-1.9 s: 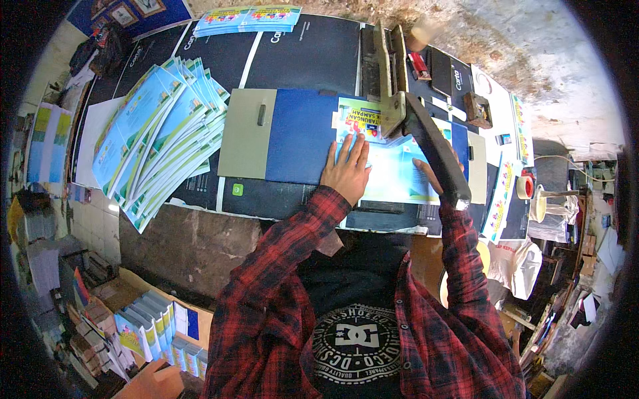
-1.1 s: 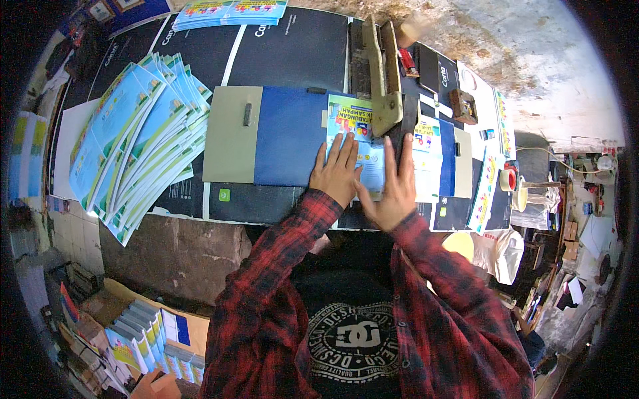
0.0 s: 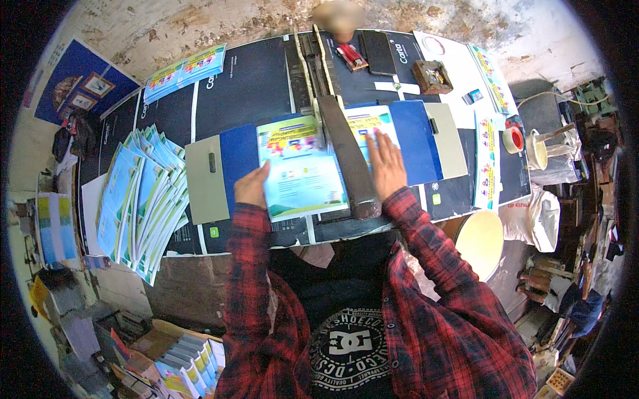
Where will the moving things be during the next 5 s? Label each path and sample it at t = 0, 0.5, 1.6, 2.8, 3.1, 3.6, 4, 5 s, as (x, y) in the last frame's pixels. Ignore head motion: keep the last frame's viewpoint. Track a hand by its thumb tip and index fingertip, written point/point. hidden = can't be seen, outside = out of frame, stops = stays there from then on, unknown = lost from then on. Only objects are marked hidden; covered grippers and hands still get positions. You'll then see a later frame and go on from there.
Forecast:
light blue printed booklet: (327, 163) (309, 167) (315, 162) (316, 163) (305, 167) (284, 171) stops
left hand: (267, 163)/(272, 165) (241, 172)/(246, 174) (317, 184)/(296, 161) (306, 175)/(294, 155) (268, 206)/(236, 188) (284, 254)/(256, 230) (308, 225)/(294, 174) (321, 192)/(300, 163)
right hand: (358, 163)/(372, 135) (332, 171)/(343, 138) (333, 93)/(351, 59) (365, 135)/(379, 119) (378, 159)/(394, 134) (346, 168)/(364, 138) (348, 174)/(360, 145) (359, 156)/(370, 128)

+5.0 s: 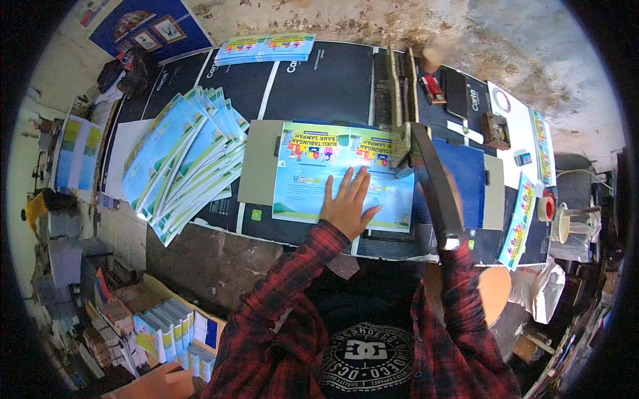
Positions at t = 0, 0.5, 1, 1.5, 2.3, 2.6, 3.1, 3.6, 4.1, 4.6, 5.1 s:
long dark metal stapler lever: (435, 185) (420, 180) (416, 176) (429, 181) stops
light blue printed booklet: (345, 176) (348, 173) (345, 176) (325, 216) hidden hidden hidden hidden hidden hidden hidden
light blue printed booklet: (519, 221) (519, 221) (519, 221) (519, 221) (506, 216) (517, 208) (474, 282) (431, 279) (411, 224) (389, 212) (401, 194)
left hand: (376, 208)/(364, 175) (379, 205)/(367, 173) (376, 211)/(366, 176) (286, 244)/(301, 234) (169, 196)/(160, 174) (219, 289)/(218, 262) (431, 305)/(435, 255) (383, 300)/(382, 276) (352, 223)/(354, 215) (315, 206)/(316, 199) (330, 191)/(328, 185)
right hand: (423, 185)/(438, 163) (391, 197)/(424, 153) (375, 213)/(413, 172) (484, 176)/(481, 169) (506, 211)/(519, 226) (518, 208)/(521, 217) (493, 273)/(492, 263) (445, 267)/(450, 260) (415, 203)/(425, 180) (438, 204)/(453, 199) (437, 189)/(461, 175)

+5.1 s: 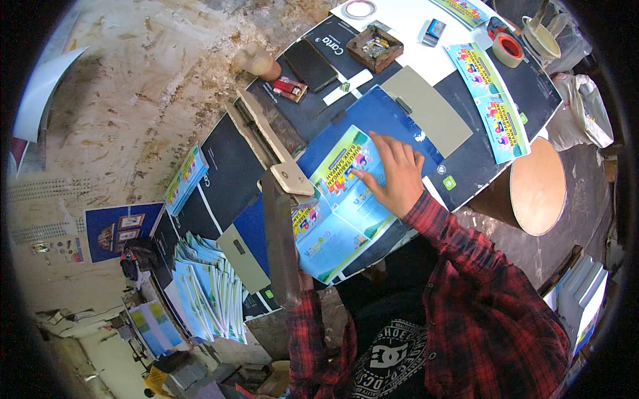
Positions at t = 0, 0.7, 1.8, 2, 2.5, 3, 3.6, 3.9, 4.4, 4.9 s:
light blue printed booklet: (336, 207) (321, 204) (367, 168) (364, 167) (361, 171) (359, 172) (359, 171) (361, 169) (357, 170) (356, 173)
left hand: (291, 246)/(292, 237) (282, 238)/(287, 232) (296, 213)/(304, 212) (298, 212)/(303, 212) (301, 216)/(306, 212) (302, 211)/(307, 215) (297, 215)/(302, 219) (304, 211)/(308, 215) (299, 213)/(305, 215) (305, 211)/(308, 215)
right hand: (361, 176)/(373, 139) (352, 184)/(351, 156) (339, 182)/(341, 154) (343, 178)/(347, 148) (344, 181)/(346, 148) (370, 164)/(373, 123) (352, 179)/(349, 146) (378, 157)/(387, 119) (405, 128)/(416, 119) (372, 156)/(374, 127)

